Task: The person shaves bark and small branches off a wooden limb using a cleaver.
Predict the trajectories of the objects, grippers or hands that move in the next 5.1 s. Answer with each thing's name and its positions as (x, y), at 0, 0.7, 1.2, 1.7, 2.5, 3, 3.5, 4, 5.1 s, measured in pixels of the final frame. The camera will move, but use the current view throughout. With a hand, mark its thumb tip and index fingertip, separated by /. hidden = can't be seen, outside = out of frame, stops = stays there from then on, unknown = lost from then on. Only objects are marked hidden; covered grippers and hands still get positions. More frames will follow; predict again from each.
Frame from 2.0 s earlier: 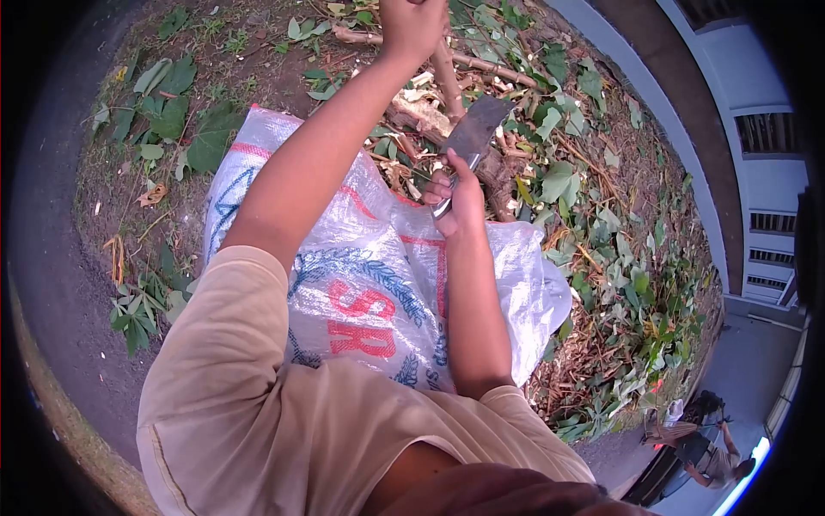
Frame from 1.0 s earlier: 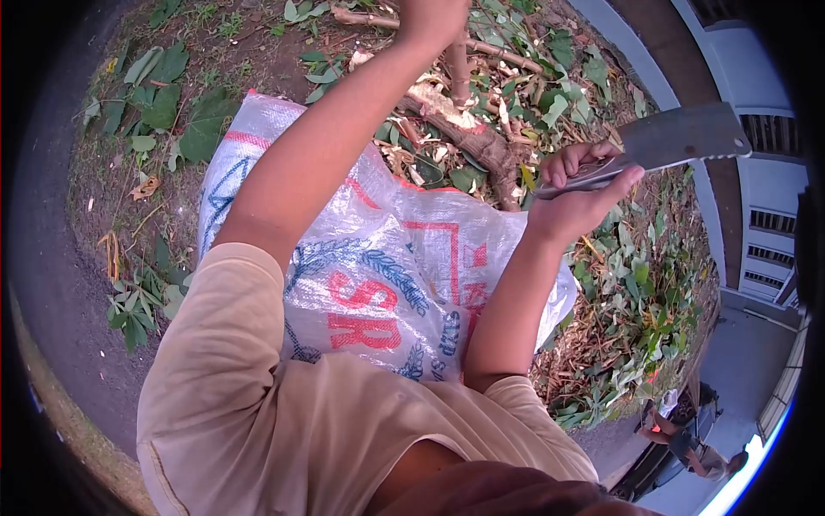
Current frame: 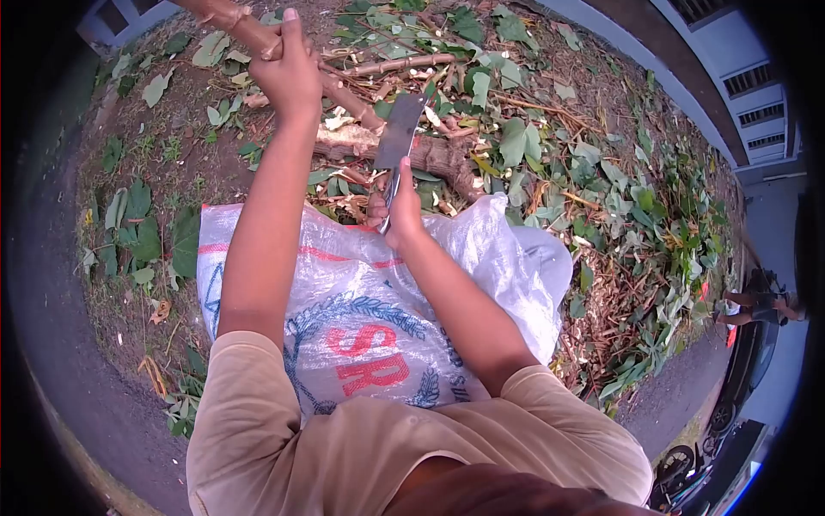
steel cleaver: (397, 147) (407, 149) (524, 83) (388, 155) (398, 154) (387, 161) (567, 99) (415, 153) (574, 153)
thick brown wooden limb with a frayed end: (294, 61) (297, 65) (305, 67) (297, 66) (297, 74) (292, 80) (297, 88) (301, 81) (314, 90)
left hand: (297, 15)/(296, 34) (296, 18)/(298, 39) (308, 18)/(311, 47) (301, 21)/(306, 50) (275, 20)/(288, 47) (278, 30)/(285, 52) (267, 35)/(277, 53) (265, 36)/(277, 47) (294, 40)/(305, 56)
right hand: (406, 157)/(384, 187) (423, 162)/(394, 188) (526, 131)/(467, 141) (398, 162)/(381, 185) (413, 152)/(396, 175) (381, 176)/(384, 188) (505, 107)/(494, 124) (415, 152)/(415, 166) (501, 140)/(490, 150)

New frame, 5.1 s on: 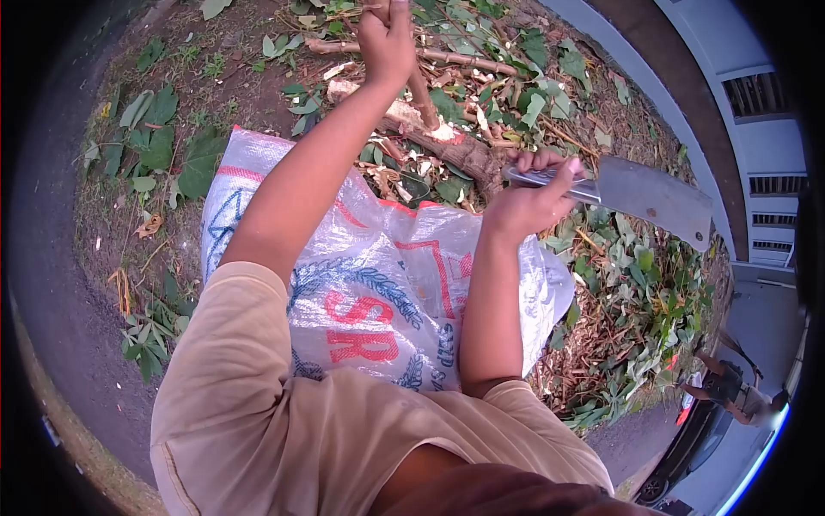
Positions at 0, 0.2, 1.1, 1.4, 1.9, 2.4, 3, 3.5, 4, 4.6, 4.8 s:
steel cleaver: (621, 193) (443, 143) (442, 140) (490, 117) (444, 142) (646, 145) (514, 117) (445, 127) (501, 137) (599, 133) (443, 137)
thick brown wooden limb with a frayed end: (401, 52) (402, 46) (416, 35) (401, 35) (408, 46) (397, 40) (407, 53) (411, 44) (399, 19) (396, 29) (412, 33)
left hand: outside/(404, 17) outside/(405, 23) (441, 8)/(430, 19) outside/(405, 1) outside/(416, 11) outside/(406, 7) outside outside/(410, 1) outside/(416, 17) outside/(406, 6) outside/(424, 7)
right hand: (564, 160)/(549, 165) (416, 160)/(408, 168) (411, 162)/(401, 152) (487, 135)/(462, 155) (448, 151)/(422, 174) (611, 171)/(559, 158) (538, 135)/(507, 157) (456, 144)/(429, 160) (484, 153)/(455, 165) (565, 144)/(528, 146) (464, 156)/(438, 168)

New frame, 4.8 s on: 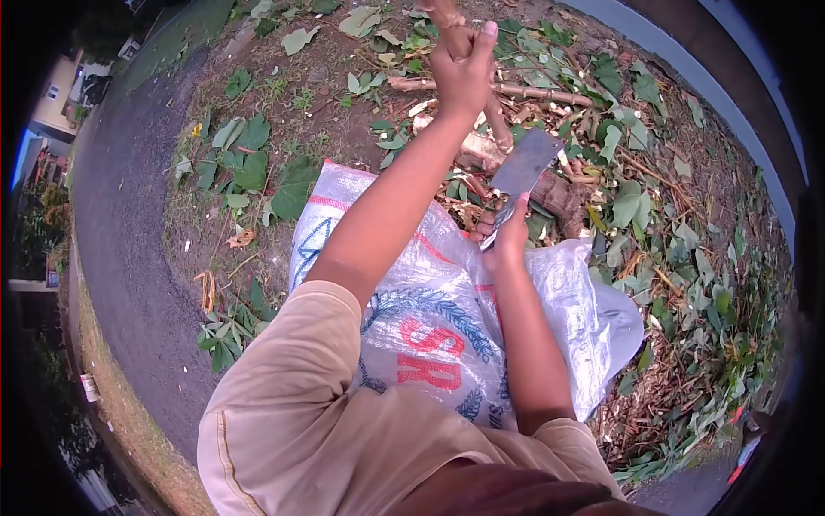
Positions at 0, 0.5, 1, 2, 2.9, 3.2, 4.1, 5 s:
steel cleaver: (520, 177) (614, 150) (530, 173) (635, 158) (590, 181) (519, 168) (545, 180) (637, 162)
thick brown wooden limb with a frayed end: (477, 77) (469, 67) (465, 68) (479, 83) (484, 76) (461, 68) (481, 87) (469, 73)
left hand: (492, 32)/(484, 50) (485, 41)/(481, 49) (481, 34)/(470, 46) (496, 50)/(492, 66) (503, 43)/(495, 62) (471, 32)/(468, 50) (486, 33)/(487, 59) (487, 37)/(485, 71)
right hand: (540, 196)/(516, 207) (614, 184)/(583, 187) (539, 187)/(516, 198) (616, 183)/(588, 181) (543, 195)/(528, 200) (515, 188)/(496, 203) (556, 185)/(536, 195) (632, 194)/(595, 190)

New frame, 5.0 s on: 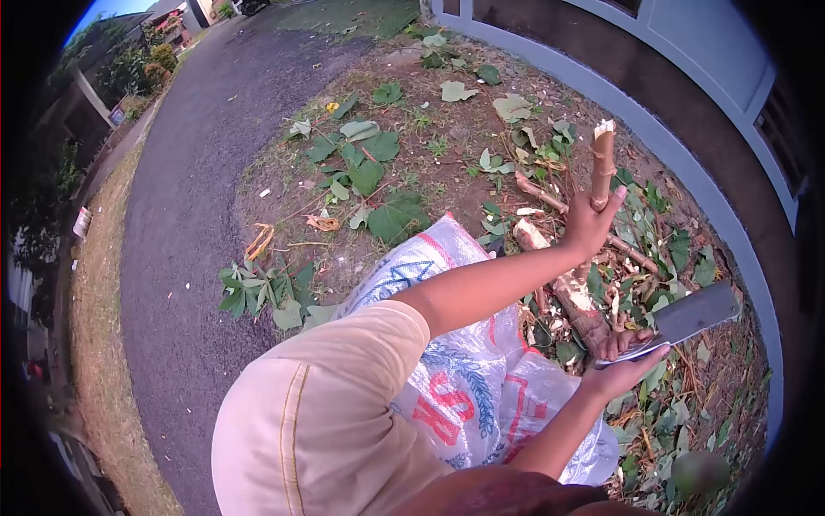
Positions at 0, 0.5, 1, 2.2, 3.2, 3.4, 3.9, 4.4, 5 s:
steel cleaver: (674, 325) (585, 301) (590, 299) (653, 333) (608, 307) (585, 294) (653, 341) (640, 310) (575, 297)
thick brown wooden limb with a frayed end: (596, 213) (599, 191) (600, 213) (597, 209) (598, 198) (566, 187) (596, 206) (589, 212) (600, 216)
left hand: (621, 194)/(606, 216) (620, 186)/(608, 196) (627, 204)/(616, 208) (622, 202)/(609, 215) (619, 194)/(606, 206) (589, 173)/(584, 189) (618, 196)/(610, 201) (609, 186)/(602, 195) (627, 208)/(617, 211)
right hand: (661, 347)/(638, 335) (594, 316)/(572, 319) (594, 319)/(567, 321) (650, 345)/(630, 334) (598, 317)/(573, 316) (594, 311)/(572, 313) (624, 328)/(600, 326) (638, 327)/(615, 328) (574, 310)/(553, 317)

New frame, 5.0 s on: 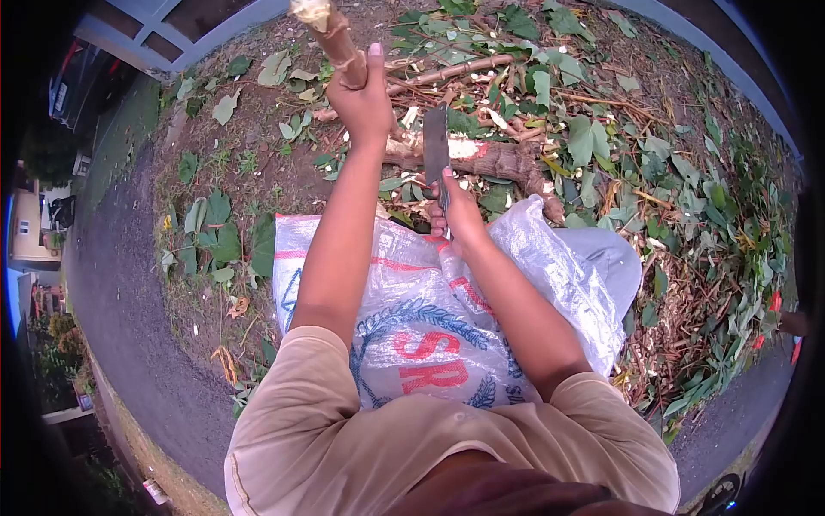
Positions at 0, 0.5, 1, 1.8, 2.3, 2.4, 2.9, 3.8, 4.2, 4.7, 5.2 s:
steel cleaver: (437, 161) (442, 156) (460, 146) (493, 130) (462, 160) (460, 156) (464, 146) (458, 155) (549, 97) (464, 159) (457, 152)
thick brown wooden limb with a frayed end: (362, 85) (337, 81) (357, 72) (358, 97) (389, 98) (385, 97) (388, 98) (382, 94) (384, 97) (373, 102) (390, 93)
left hand: (377, 52)/(375, 63) (331, 46)/(336, 61) (376, 79)/(366, 86) (340, 53)/(345, 62) (374, 52)/(376, 66) (366, 52)/(372, 66) (378, 54)/(394, 69) (379, 60)/(394, 71) (379, 57)/(380, 83) (366, 55)/(364, 70) (398, 53)/(397, 62)

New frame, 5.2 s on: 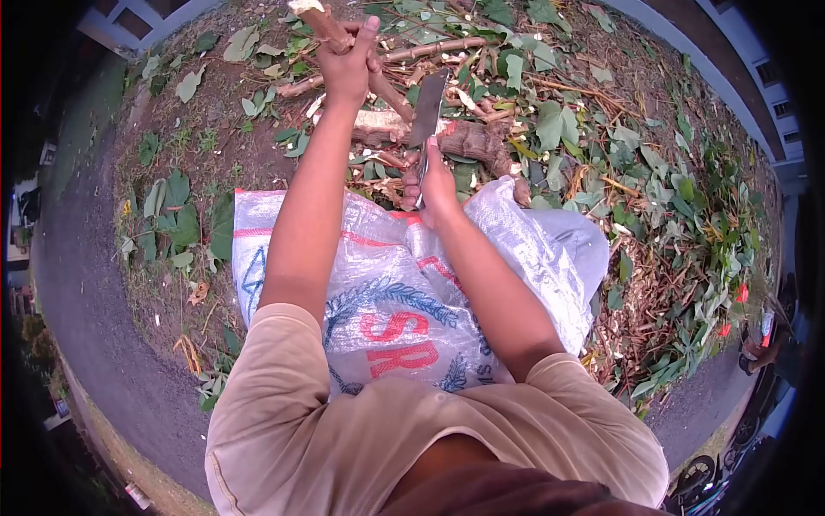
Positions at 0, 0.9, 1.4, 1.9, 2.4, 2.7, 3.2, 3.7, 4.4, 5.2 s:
steel cleaver: (425, 128) (423, 133) (513, 111) (454, 100) (391, 148) (521, 90) (431, 130) (435, 129) (447, 128) (421, 132)
thick brown wooden limb with a frayed end: (361, 64) (362, 64) (361, 67) (343, 71) (388, 70) (365, 67) (348, 71) (372, 65) (373, 65) (355, 70)
left hand: (374, 25)/(371, 34) (359, 21)/(358, 34) (369, 26)/(366, 39) (337, 26)/(342, 41) (404, 57)/(397, 58) (370, 29)/(368, 40) (340, 33)/(343, 44) (377, 38)/(378, 45) (372, 26)/(379, 40) (341, 17)/(341, 35)
right hand: (433, 137)/(414, 159) (429, 144)/(409, 166) (478, 130)/(445, 142) (464, 117)/(438, 138) (402, 155)/(389, 179) (522, 115)/(486, 125) (433, 138)/(417, 160) (417, 153)/(421, 170) (413, 157)/(419, 170) (402, 160)/(408, 173)

